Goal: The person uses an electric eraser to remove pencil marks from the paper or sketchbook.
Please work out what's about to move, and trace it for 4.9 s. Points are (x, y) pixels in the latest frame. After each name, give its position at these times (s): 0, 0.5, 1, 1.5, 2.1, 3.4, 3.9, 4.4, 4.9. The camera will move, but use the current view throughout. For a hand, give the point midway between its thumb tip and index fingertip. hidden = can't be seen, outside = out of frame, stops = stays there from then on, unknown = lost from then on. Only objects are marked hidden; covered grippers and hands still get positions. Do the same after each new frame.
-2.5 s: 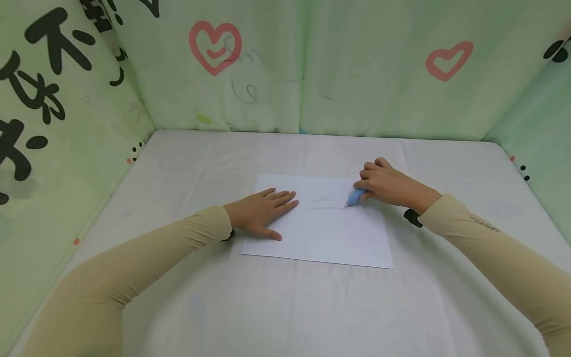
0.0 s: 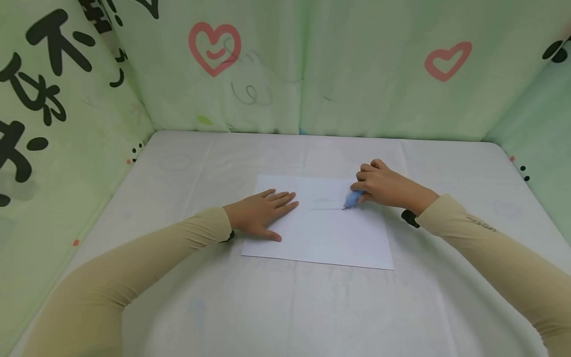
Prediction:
blue electric eraser: (353, 198) (354, 201) (352, 200) (350, 198) (349, 198) (347, 200) (357, 185) (370, 188) (366, 194)
right hand: (364, 198) (364, 199) (363, 198) (360, 197) (359, 197) (358, 199) (366, 186) (381, 189) (375, 195)

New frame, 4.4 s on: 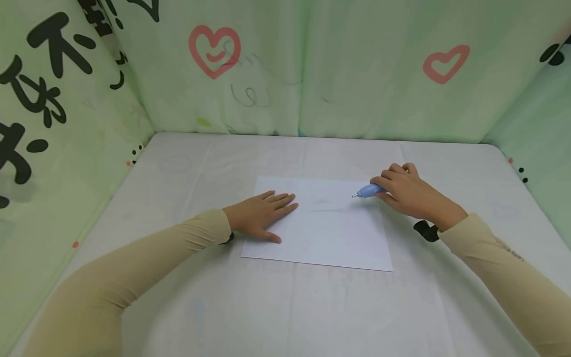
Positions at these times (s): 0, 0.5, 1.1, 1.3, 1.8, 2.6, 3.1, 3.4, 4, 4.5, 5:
blue electric eraser: (369, 190) (365, 197) (356, 200) (354, 200) (350, 201) (343, 200) (346, 200) (351, 194) (355, 197) (355, 197) (353, 203)
right hand: (380, 191) (375, 198) (367, 200) (365, 200) (360, 200) (353, 199) (356, 199) (361, 192) (365, 196) (365, 197) (365, 202)

